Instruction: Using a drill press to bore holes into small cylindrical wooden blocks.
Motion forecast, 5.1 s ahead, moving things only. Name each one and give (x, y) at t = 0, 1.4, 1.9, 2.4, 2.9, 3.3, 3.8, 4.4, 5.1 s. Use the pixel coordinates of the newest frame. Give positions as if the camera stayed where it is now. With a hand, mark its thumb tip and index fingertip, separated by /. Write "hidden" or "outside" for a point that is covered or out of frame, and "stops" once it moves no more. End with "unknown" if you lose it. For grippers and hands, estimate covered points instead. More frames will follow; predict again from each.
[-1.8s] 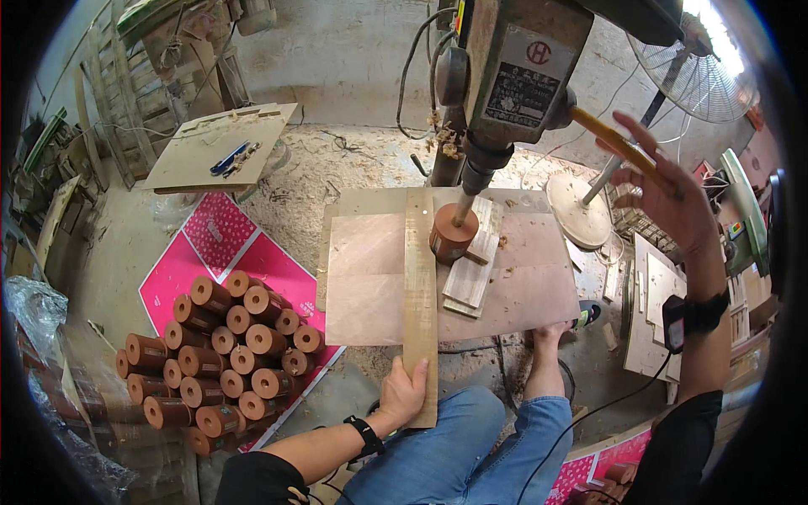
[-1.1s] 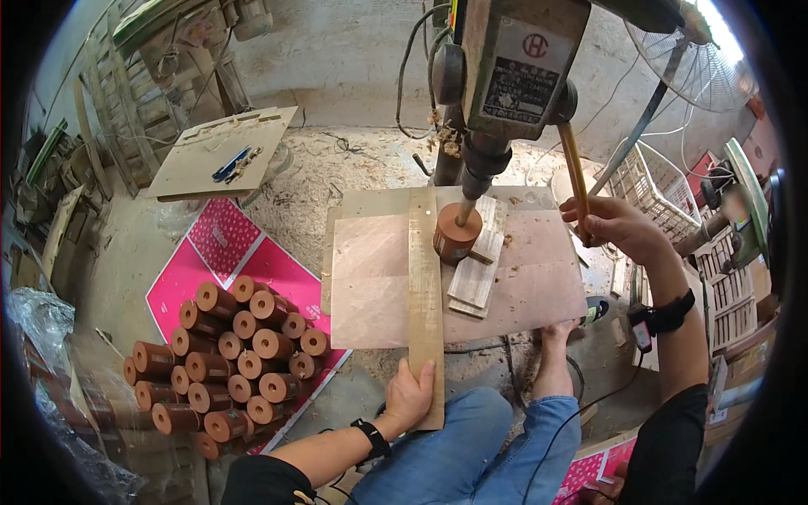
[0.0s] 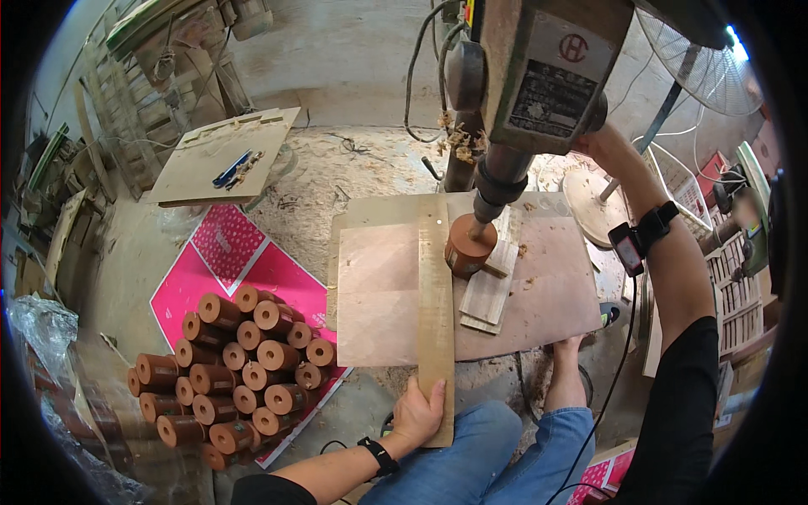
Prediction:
long wooden clamping plank: (436, 318) (438, 319) (437, 320) (434, 318) (434, 320) (434, 319) (422, 302) (369, 233) (369, 233)
orange drill press feed handle: hidden hidden (628, 65) (609, 133) (586, 188) (635, 174) (580, 55) (572, 49) hidden
brown cylindrical wooden block: (470, 245) (470, 245) (470, 245) (470, 245) (470, 245) (470, 245) (470, 245) (470, 242) (499, 504)
left hand: (442, 381)/(424, 381) (443, 380)/(423, 380) (443, 379)/(422, 380) (439, 382)/(422, 380) (442, 382)/(423, 380) (441, 380)/(423, 381) (427, 396)/(391, 365) (463, 278)/(441, 226) (484, 489)/(487, 440)
right hand: (567, 115)/(559, 116) (654, 50)/(641, 32) (682, 55)/(668, 32) (592, 40)/(580, 33) (597, 218)/(583, 217) (675, 216)/(669, 194) (602, 21)/(597, 30) (631, 429)/(629, 414) (472, 501)/(488, 483)

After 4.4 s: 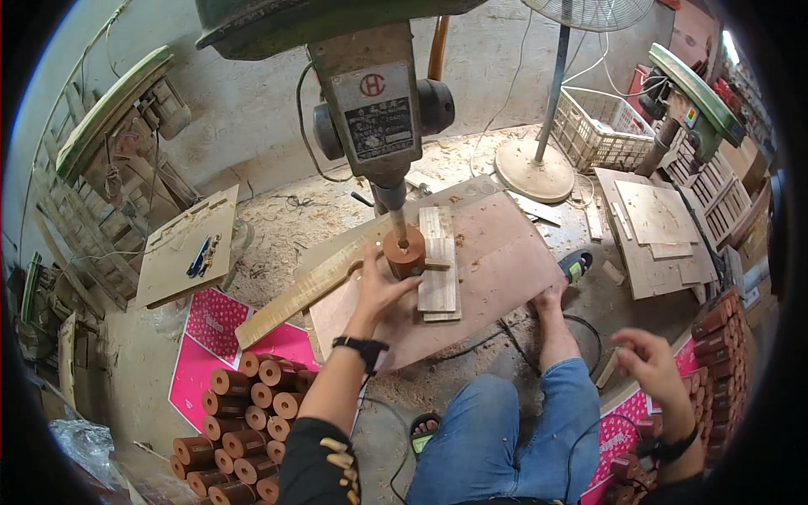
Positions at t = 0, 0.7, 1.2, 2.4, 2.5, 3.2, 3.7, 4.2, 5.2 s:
brown cylindrical wooden block: (405, 251) (486, 459) (548, 444) (587, 450) (585, 451) (605, 463) hidden hidden hidden
left hand: (415, 283)/(382, 246) (488, 453)/(471, 409) (533, 455)/(531, 410) (563, 491)/(579, 443) (561, 491)/(578, 444) (553, 476)/(562, 435) (485, 401)/(482, 365) (465, 378)/(457, 349) (384, 421)/(378, 406)
right hand: (621, 354)/(614, 342) (475, 465)/(483, 445) (644, 368)/(645, 353) (634, 413)/(634, 404) (630, 413)/(631, 404) (574, 488)/(603, 429) unknown

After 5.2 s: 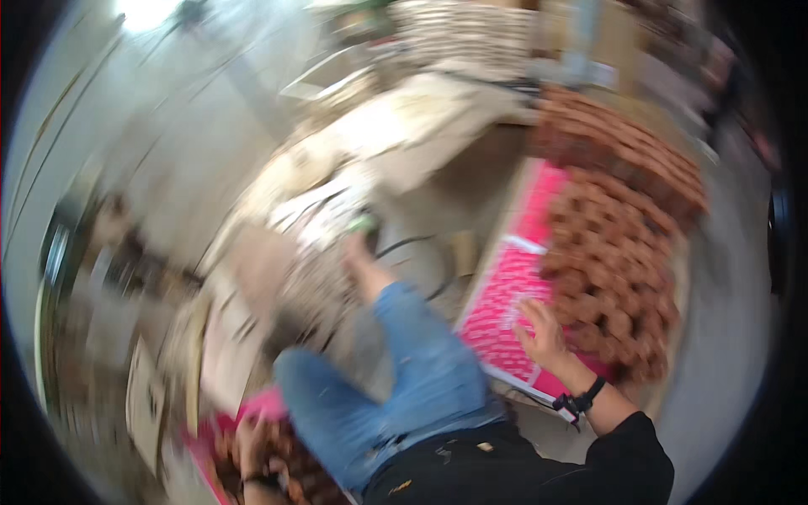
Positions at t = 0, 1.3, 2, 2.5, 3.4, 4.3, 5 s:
long wooden clamping plank: (196, 353) (196, 353) (196, 353) (196, 353) hidden (250, 351) (250, 349)
orange drill press feed handle: hidden hidden (128, 205) (128, 205) (128, 205) (128, 205) (124, 227)
brown cylindrical wooden block: hidden (185, 444) (204, 324) (205, 309) hidden (207, 310) (207, 310)
left hand: (268, 417)/(263, 410) (198, 444)/(179, 446) (228, 329)/(202, 330) (225, 317)/(212, 311) (213, 367)/(218, 368) (272, 373)/(271, 375) (277, 372)/(277, 375)
right hand: (520, 329)/(524, 311) (322, 433)/(293, 423) (397, 304)/(396, 290) (399, 299)/(398, 289) (388, 307)/(390, 294) (168, 189)/(182, 176) (125, 179)/(120, 210)

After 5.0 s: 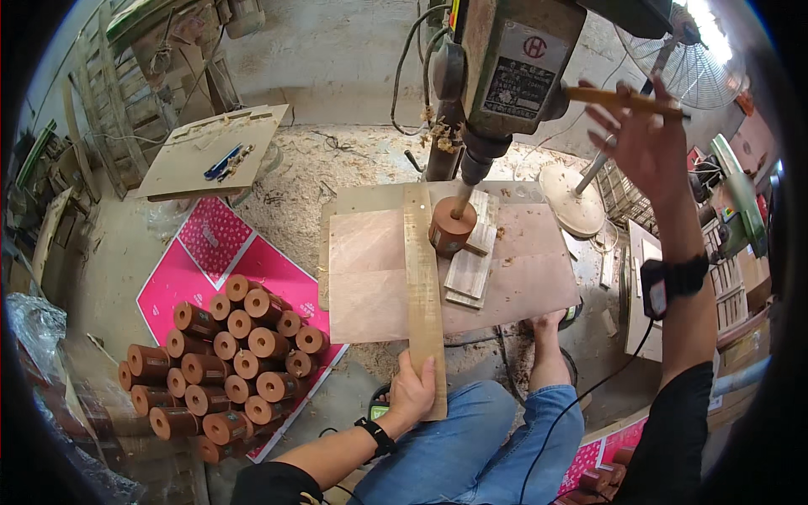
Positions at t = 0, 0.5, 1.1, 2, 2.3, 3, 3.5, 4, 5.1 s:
long wooden clamping plank: (423, 298) (424, 298) (423, 293) (424, 297) (423, 298) (424, 296) (422, 298) (422, 298) (371, 266)
orange drill press feed handle: (621, 101) (573, 173) hidden hidden (595, 58) (569, 123) (551, 159) (611, 125) (566, 49)
left hand: (429, 359)/(413, 350) (430, 359)/(414, 352) (430, 362)/(411, 353) (431, 362)/(411, 352) (429, 361)/(411, 352) (431, 363)/(411, 353) (431, 360)/(409, 350) (430, 360)/(411, 352) (332, 333)/(318, 295)
right hand: (661, 81)/(616, 72) (587, 191)/(567, 172) (537, 134)/(538, 122) (625, 42)/(606, 26) (647, 58)/(629, 32) (540, 99)/(527, 98) (549, 176)/(544, 174) (637, 132)/(639, 124) (637, 337)/(644, 311)

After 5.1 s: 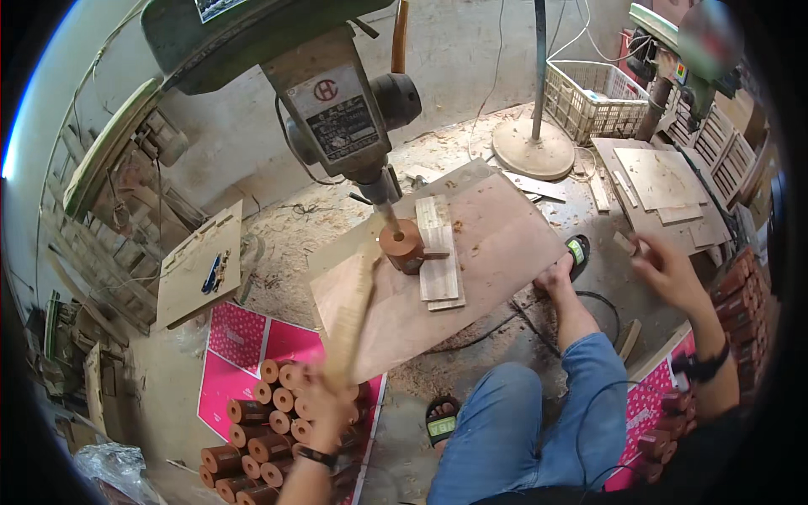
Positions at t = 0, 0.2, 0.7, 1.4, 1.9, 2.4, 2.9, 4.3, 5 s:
long wooden clamping plank: (352, 312) (320, 286) stops
brown cylindrical wooden block: (401, 246) (401, 246) (382, 259) (469, 398) (620, 396) (702, 433) hidden hidden hidden
brown cylindrical wooden block: (221, 460) (221, 460) (221, 460) (221, 460) (221, 460) (221, 460) (221, 460) (379, 272) (400, 245)
left hand: (349, 378)/(319, 354) (289, 318)/(263, 299) (407, 277)/(376, 252) (475, 405)/(445, 365) (591, 409)/(599, 360) (539, 399)/(539, 361) (374, 462)/(349, 445) (397, 280)/(353, 254) (419, 263)/(384, 248)
right hand: (628, 263)/(625, 233) (671, 329)/(669, 310) (672, 375)/(677, 354) (566, 295)/(570, 249) (591, 413)/(607, 327) (688, 432)/(711, 420) (655, 406)/(676, 386) (587, 370)/(592, 357) (593, 364)/(597, 358)

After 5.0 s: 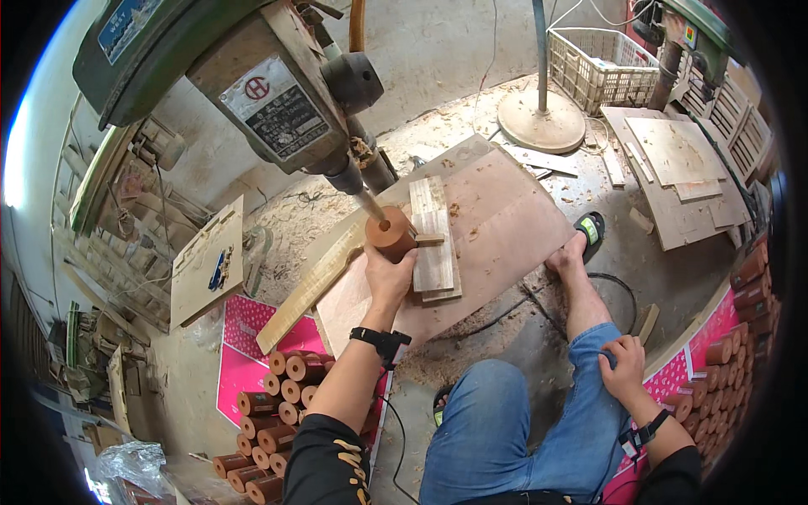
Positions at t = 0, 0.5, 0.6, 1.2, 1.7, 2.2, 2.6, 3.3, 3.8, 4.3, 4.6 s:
long wooden clamping plank: (312, 285) (312, 285) (316, 277) (405, 314) (407, 311) stops
orange drill press feed handle: (357, 25) (357, 25) (357, 25) (357, 25) (362, 11) (417, 78) (444, 127) (403, 64) (362, 9) (409, 85) (425, 115)
left hand: (414, 251)/(379, 236) (304, 285)/(285, 268) (281, 314)/(269, 316) (428, 356)/(423, 355) (435, 359)/(421, 353) (438, 358)/(424, 353) stops
right hand: (604, 358)/(608, 351) (605, 357)/(609, 350) (605, 357)/(609, 350) (622, 217)/(620, 203) outside/(368, 7) (471, 34)/(433, 46) (463, 156)/(461, 142) outside outside (387, 27)/(384, 25) (429, 92)/(429, 108)

